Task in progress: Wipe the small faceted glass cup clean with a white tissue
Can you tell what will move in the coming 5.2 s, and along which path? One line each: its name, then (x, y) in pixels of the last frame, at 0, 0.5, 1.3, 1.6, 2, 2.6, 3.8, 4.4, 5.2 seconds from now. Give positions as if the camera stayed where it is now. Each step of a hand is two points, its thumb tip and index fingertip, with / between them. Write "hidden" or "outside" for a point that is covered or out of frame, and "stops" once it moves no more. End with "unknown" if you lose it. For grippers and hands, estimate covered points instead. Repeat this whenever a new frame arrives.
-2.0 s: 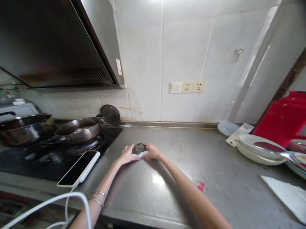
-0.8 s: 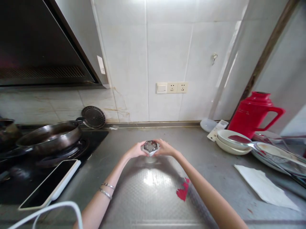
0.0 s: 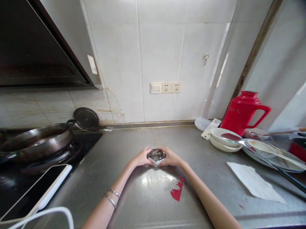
small white tissue: (156, 163) (156, 163) (157, 164) (155, 161) (156, 147) (157, 151) (165, 140) (158, 149) (153, 153)
left hand: (155, 168)/(157, 152) (154, 168)/(157, 151) (151, 171)/(150, 148) (147, 144)/(147, 140) (154, 151)/(156, 148) (156, 150)/(158, 146) (161, 168)/(154, 151) (160, 166)/(157, 150) (157, 160)/(152, 145)
right hand: (159, 166)/(156, 150) (160, 167)/(156, 151) (166, 165)/(166, 160) (164, 157)/(165, 159) (162, 148)/(165, 150) (159, 148)/(158, 149) (166, 143)/(164, 142) (163, 152)/(156, 149) (162, 158)/(153, 153)

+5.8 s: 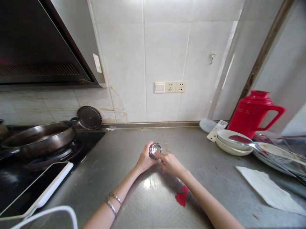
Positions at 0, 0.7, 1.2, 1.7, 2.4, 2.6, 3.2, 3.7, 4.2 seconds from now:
small faceted glass cup: (155, 151) (154, 150) (154, 153) (154, 154) (154, 151) (155, 157) (152, 151) (154, 149) (156, 157)
small white tissue: (155, 151) (157, 153) (155, 153) (154, 153) (155, 153) (157, 159) (154, 153) (153, 152) (158, 159)
left hand: (158, 159)/(153, 143) (155, 155)/(155, 144) (150, 147)/(157, 147) (150, 144)/(157, 148) (148, 143)/(157, 144) (147, 142)/(157, 146) (150, 143)/(156, 146) (148, 143)/(156, 144) (154, 146)/(160, 152)
right hand: (164, 162)/(153, 157) (163, 163)/(154, 155) (167, 157)/(156, 157) (164, 156)/(156, 154) (158, 160)/(156, 159) (163, 160)/(162, 162) (163, 157)/(160, 158) (159, 159)/(156, 159) (164, 161)/(165, 162)

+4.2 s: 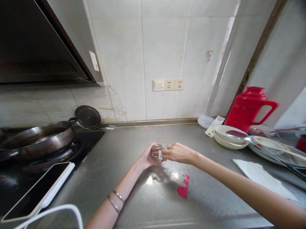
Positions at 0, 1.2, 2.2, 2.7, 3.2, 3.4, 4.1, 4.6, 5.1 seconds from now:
small faceted glass cup: (158, 153) (157, 151) (159, 149) (159, 154) (154, 148) (151, 147) (152, 150) (153, 147) (154, 146)
small white tissue: (160, 155) (160, 153) (158, 152) (161, 156) (153, 151) (151, 149) (153, 152) stops
left hand: (155, 143)/(162, 149) (149, 140)/(162, 143) (153, 141)/(161, 142) (153, 142)/(164, 147) (150, 142)/(156, 143) (147, 141)/(154, 143) (148, 140)/(156, 145) (147, 140)/(154, 141) (147, 139)/(156, 141)
right hand: (166, 157)/(167, 158) (166, 156)/(168, 157) (163, 160)/(157, 156) (167, 158)/(169, 159) (162, 157)/(156, 156) (152, 157)/(149, 154) (160, 156)/(158, 157) (154, 160)/(149, 156) (159, 155)/(154, 153)

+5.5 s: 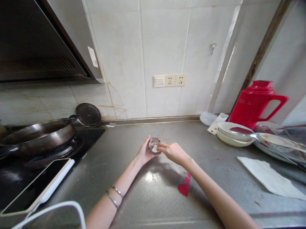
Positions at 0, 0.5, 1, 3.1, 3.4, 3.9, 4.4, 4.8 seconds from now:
small faceted glass cup: (154, 146) (154, 143) hidden (155, 148) (154, 148) (153, 148) (158, 154) (155, 149)
right hand: (164, 151)/(159, 153) (157, 160)/(147, 147) (153, 154)/(149, 146) (152, 160)/(150, 147) (152, 158)/(151, 151) (157, 148)/(156, 141) (161, 147)/(155, 146) (164, 148)/(156, 146)

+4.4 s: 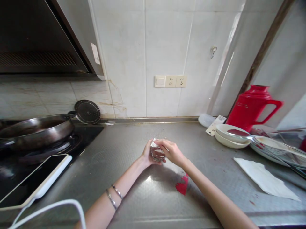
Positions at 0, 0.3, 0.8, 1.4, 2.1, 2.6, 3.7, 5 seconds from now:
small faceted glass cup: (157, 152) (155, 148) (149, 144) (154, 144) (158, 144) (159, 147) (154, 145) hidden
small white tissue: (154, 143) (156, 143) (155, 143) (150, 149) (152, 148) (159, 139) (157, 141) (152, 147)
left hand: (154, 139)/(163, 149) (150, 137)/(161, 145) (145, 137)/(152, 139) (150, 138)/(155, 141) (153, 139)/(160, 144) (154, 138)/(162, 143) (152, 139)/(159, 140) unknown
right hand: (161, 146)/(155, 144) (164, 146)/(155, 144) (161, 149)/(154, 145) (157, 156)/(147, 153) (159, 154)/(150, 149) (166, 145)/(159, 140) (164, 144)/(157, 143) (160, 152)/(151, 148)

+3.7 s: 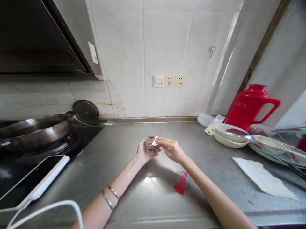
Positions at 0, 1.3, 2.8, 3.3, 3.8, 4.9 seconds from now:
small faceted glass cup: (152, 145) hidden (152, 142) (151, 141) (150, 140) (152, 137)
small white tissue: (155, 141) (149, 147) (150, 148) (167, 135) (158, 149) (161, 146)
right hand: (162, 144)/(154, 143) (157, 152)/(148, 148) (158, 154)/(149, 150) (170, 133)/(168, 134) (157, 147)/(156, 147) (156, 141)/(155, 136)

